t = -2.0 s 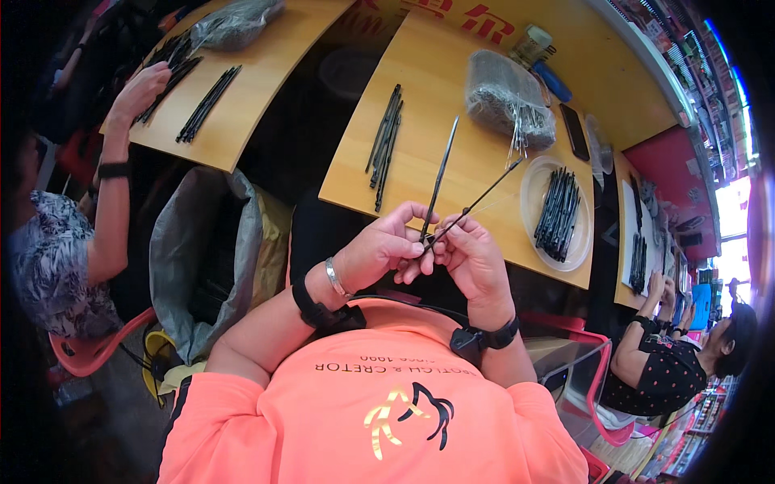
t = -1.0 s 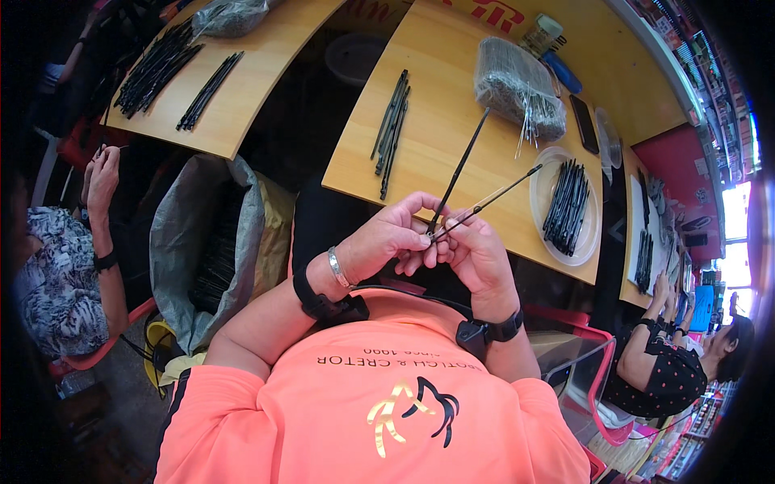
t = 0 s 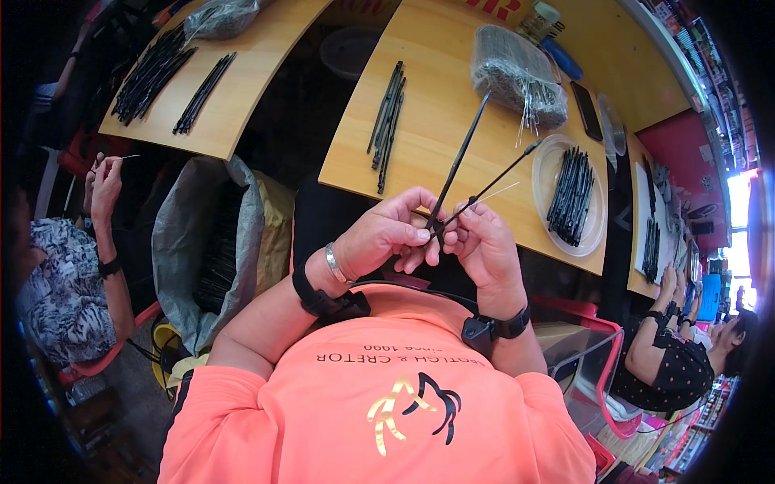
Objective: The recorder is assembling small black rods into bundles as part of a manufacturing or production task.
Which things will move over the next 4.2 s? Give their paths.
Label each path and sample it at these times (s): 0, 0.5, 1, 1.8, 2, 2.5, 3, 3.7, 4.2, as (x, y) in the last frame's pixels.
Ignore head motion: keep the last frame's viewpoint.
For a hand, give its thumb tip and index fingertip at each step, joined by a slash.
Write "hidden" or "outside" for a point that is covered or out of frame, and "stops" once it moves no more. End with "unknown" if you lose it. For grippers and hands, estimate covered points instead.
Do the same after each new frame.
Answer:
black hinged rod: (453, 203) (448, 202) (450, 204) (448, 204) (451, 206) (453, 206) (452, 208) (442, 199) (531, 209)
left hand: (429, 233)/(440, 213) (428, 230)/(439, 208) (430, 232)/(440, 208) (428, 225)/(425, 224) (429, 227)/(424, 229) (427, 221)/(425, 228) (431, 221)/(431, 228) (423, 217)/(422, 225) (433, 242)/(438, 252)
right hand: (468, 207)/(461, 212) (456, 212)/(451, 219) (455, 213)/(451, 218) (468, 212)/(459, 201) (472, 209)/(463, 205) (457, 215)/(446, 213) (449, 216)/(444, 210) (458, 203)/(446, 196) (545, 182)/(533, 178)

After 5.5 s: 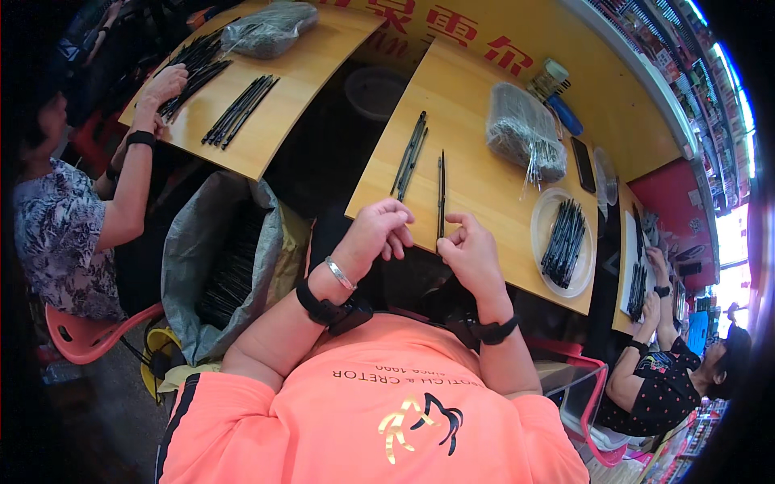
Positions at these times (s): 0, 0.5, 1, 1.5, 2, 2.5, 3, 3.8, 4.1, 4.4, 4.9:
black hinged rod: (442, 196) (451, 211) (473, 226) (450, 207) (445, 201) (449, 198) (453, 205) (455, 223) (457, 227) (456, 224) (459, 239)
thin silver wire: hidden hidden hidden (524, 189) (514, 186) (485, 200) (498, 185) (499, 217) (483, 253) (496, 248) (488, 254)
left hand: (402, 214)/(409, 222) (427, 253)/(433, 259) (434, 260)/(438, 271) (424, 255)/(430, 247) (421, 253)/(424, 243) (426, 251)/(429, 242) (431, 255)/(435, 245) (433, 265)/(443, 247) stops
right hand: (447, 243)/(454, 221) (452, 248)/(451, 247) (465, 242)/(458, 232) (515, 216)/(518, 208) (504, 211)/(508, 201) (484, 242)/(481, 227) (478, 253)/(472, 240) (476, 251)/(474, 250) (472, 248)/(468, 244) (470, 254)/(462, 251) (468, 263)/(462, 260)

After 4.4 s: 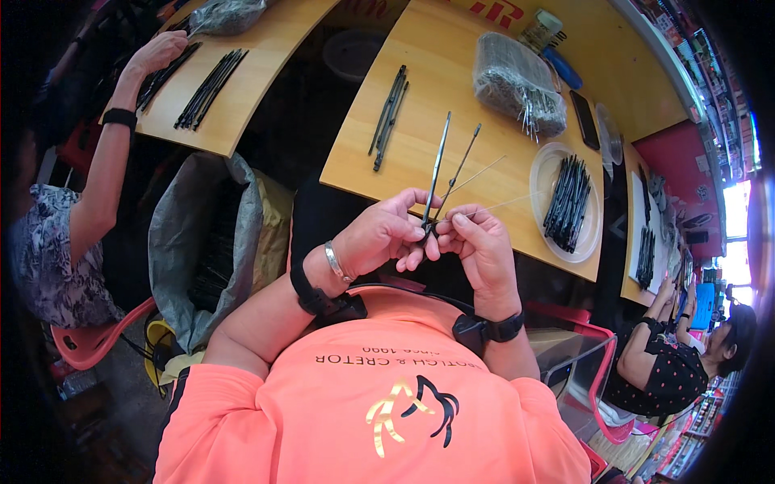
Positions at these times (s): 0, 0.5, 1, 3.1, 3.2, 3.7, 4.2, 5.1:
black hinged rod: (443, 183) (447, 200) (449, 203) (455, 210) stops
left hand: (422, 230)/(435, 205) (422, 235)/(436, 208) (421, 240)/(439, 210) (424, 242)/(446, 215) (424, 242)/(447, 215) (423, 243)/(447, 219) (424, 244)/(446, 218) (424, 232)/(445, 213)
right hand: (461, 216)/(452, 214) (459, 226)/(452, 223) stops

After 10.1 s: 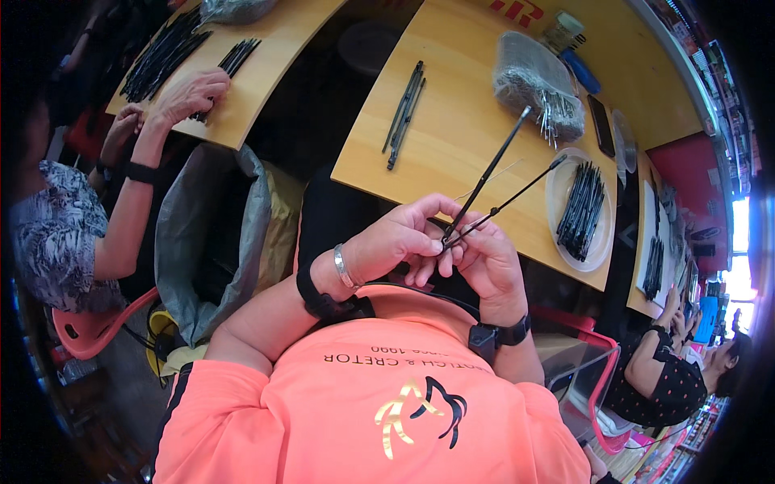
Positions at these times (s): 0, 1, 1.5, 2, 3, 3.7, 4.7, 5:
black hinged rod: (476, 212) (474, 200) (470, 197) (471, 200) (475, 200) (476, 208) stops
left hand: (439, 246)/(462, 221) (435, 233)/(459, 209) (433, 226)/(458, 206) (433, 231)/(452, 209) (440, 236)/(440, 230) (440, 236)/(440, 232) (437, 226)/(436, 235) (439, 229)/(433, 237)
right hand: (471, 226)/(461, 223) (475, 221)/(473, 216) (468, 218)/(461, 209) (470, 216)/(465, 210) (477, 214)/(472, 205) (465, 212)/(466, 197) (461, 223)/(457, 220) (458, 226)/(455, 225)

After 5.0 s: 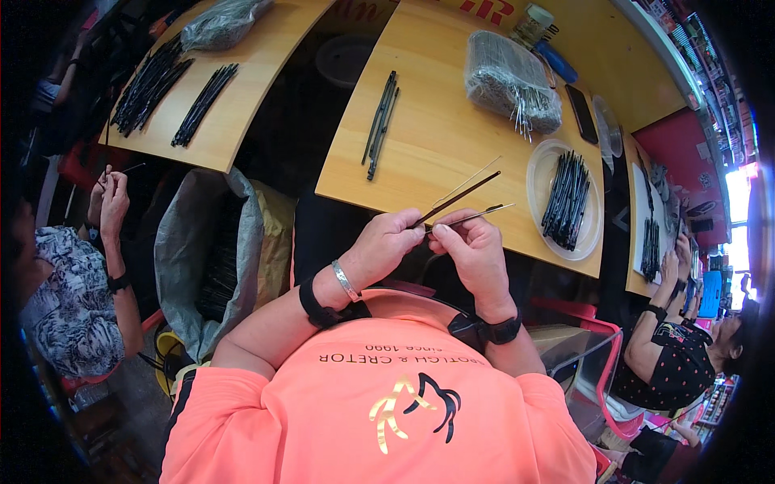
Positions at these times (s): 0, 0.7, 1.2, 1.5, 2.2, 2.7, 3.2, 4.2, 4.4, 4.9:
black hinged rod: (454, 212) (464, 213) (575, 205) hidden hidden hidden hidden hidden hidden hidden
black hinged rod: (383, 133) (383, 133) (383, 133) (383, 133) (404, 150) (446, 196) (431, 163) (417, 156) (418, 156) (416, 170)
thin silver wire: (467, 180) (467, 180) (467, 180) (467, 180) (467, 180) (467, 180) (467, 180) (494, 179) (485, 223) (448, 239)
left hand: (422, 233)/(417, 240) (433, 257)/(436, 265) (396, 207)/(404, 214) (347, 171)/(354, 168) (379, 191)/(388, 191) (410, 226)/(413, 221) (402, 215)/(405, 214) (392, 211)/(399, 197) (394, 209)/(402, 196) (397, 213)/(408, 197)
right hand: (439, 228)/(437, 227) (464, 211)/(454, 207) (581, 184)/(584, 188) (525, 181)/(528, 168) (417, 202)/(425, 183) (434, 224)/(438, 221) (461, 211)/(473, 190) (521, 183)/(518, 174) (511, 191)/(508, 172) (470, 211)/(463, 203)

